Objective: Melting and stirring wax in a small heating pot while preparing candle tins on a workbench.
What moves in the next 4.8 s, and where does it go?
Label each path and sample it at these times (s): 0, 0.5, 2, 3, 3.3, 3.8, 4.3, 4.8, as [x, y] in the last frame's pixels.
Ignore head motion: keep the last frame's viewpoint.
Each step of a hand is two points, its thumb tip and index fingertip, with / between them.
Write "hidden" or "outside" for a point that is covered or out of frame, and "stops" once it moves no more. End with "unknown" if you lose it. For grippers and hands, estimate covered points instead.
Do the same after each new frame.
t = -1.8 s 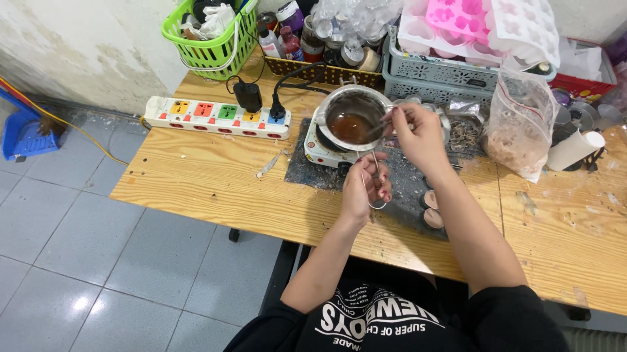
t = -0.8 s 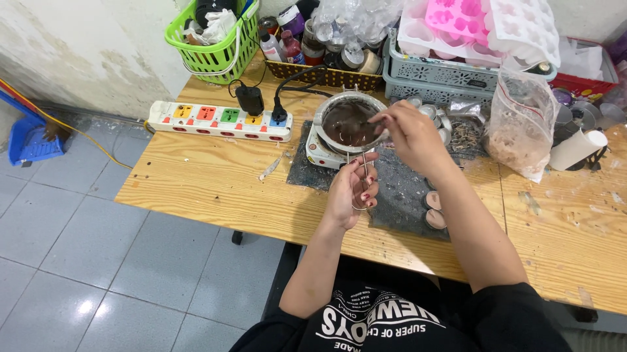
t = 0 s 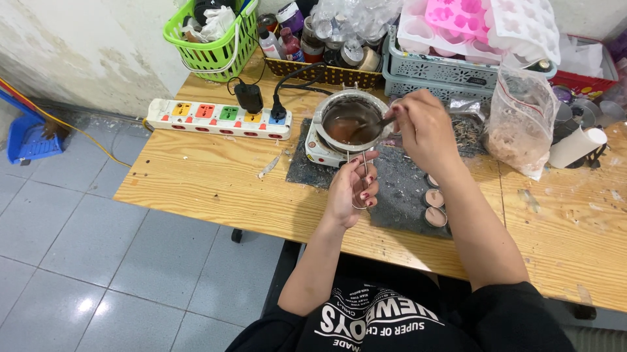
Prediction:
left hand: [356, 161]/[378, 155] [356, 161]/[378, 156] [353, 163]/[375, 160] [351, 158]/[375, 148] [350, 158]/[375, 150] [331, 152]/[356, 163] [304, 153]/[313, 153] [304, 143]/[300, 145]
right hand: [392, 113]/[386, 119] [389, 116]/[383, 113] [395, 113]/[393, 112] [410, 96]/[396, 105] [410, 95]/[397, 105] [408, 102]/[400, 97] [460, 158]/[458, 151] [450, 193]/[448, 169]

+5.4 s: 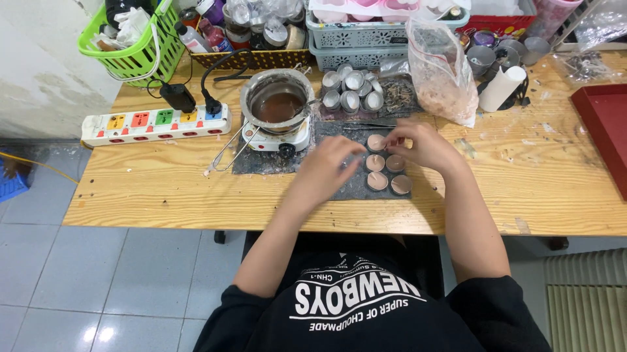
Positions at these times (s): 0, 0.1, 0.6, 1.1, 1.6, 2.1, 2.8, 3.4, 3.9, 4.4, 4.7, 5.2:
brown tealight candle in metal tin: [375, 162] [375, 162] [377, 162] [377, 150] [376, 147] [365, 139] [359, 141] [359, 139] [360, 138] [365, 135] [362, 139] [344, 126]
left hand: [360, 163]/[362, 153] [370, 173]/[372, 160] [375, 164]/[375, 157] [374, 150]/[371, 145] [371, 149]/[371, 144] [352, 144]/[356, 132] [347, 138]/[348, 131] [350, 141]/[344, 139] [289, 102]/[287, 96] [339, 135]/[337, 127] [359, 149]/[358, 138] [345, 132]/[339, 124]
right hand: [390, 151]/[385, 143] [392, 154]/[388, 147] [391, 157]/[387, 148] [387, 157]/[382, 136] [373, 160]/[376, 143] [363, 156]/[367, 123] [358, 150]/[362, 128] [357, 150]/[360, 130] [358, 149]/[365, 127] [376, 133]/[364, 128] [378, 132]/[361, 143] [378, 133]/[359, 141]

